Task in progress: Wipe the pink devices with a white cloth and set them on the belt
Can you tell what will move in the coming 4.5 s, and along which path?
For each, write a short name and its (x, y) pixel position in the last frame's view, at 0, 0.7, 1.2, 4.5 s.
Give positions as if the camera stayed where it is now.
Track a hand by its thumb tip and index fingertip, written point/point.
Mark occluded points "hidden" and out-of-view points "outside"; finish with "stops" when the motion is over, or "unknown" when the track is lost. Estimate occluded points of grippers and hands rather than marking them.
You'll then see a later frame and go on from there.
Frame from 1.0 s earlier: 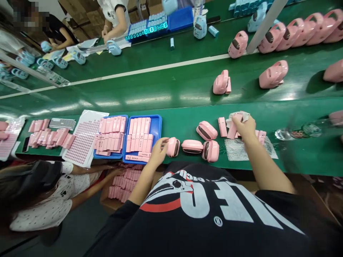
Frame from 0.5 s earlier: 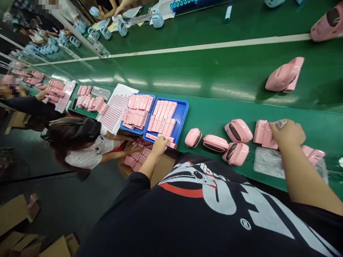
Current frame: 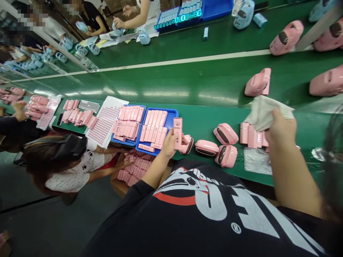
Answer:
pink stick-shaped device: (177, 133) (198, 130) (227, 125) (201, 123)
white cloth: (266, 113) (211, 136) (254, 114) hidden
right hand: (271, 109)/(267, 104) (213, 144)/(205, 134) (257, 118)/(249, 104) unknown

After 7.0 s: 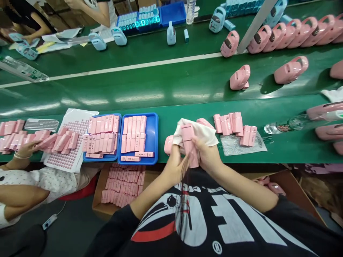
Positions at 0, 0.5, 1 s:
pink stick-shaped device: (190, 145) (169, 158) (176, 164)
white cloth: (198, 133) (176, 144) (184, 151)
left hand: (190, 150)/(183, 134) (176, 165)/(173, 158) (182, 170)/(176, 170)
right hand: (193, 136)/(192, 127) (169, 148)/(164, 138) (182, 159)/(165, 147)

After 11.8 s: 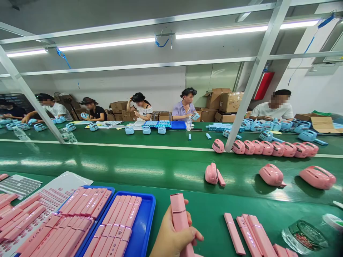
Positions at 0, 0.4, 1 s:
pink stick-shaped device: (181, 223) (179, 231) (193, 248)
white cloth: hidden (243, 198) (188, 211)
left hand: (196, 231)/(186, 204) (195, 228)/(184, 207) (175, 211)/(200, 222)

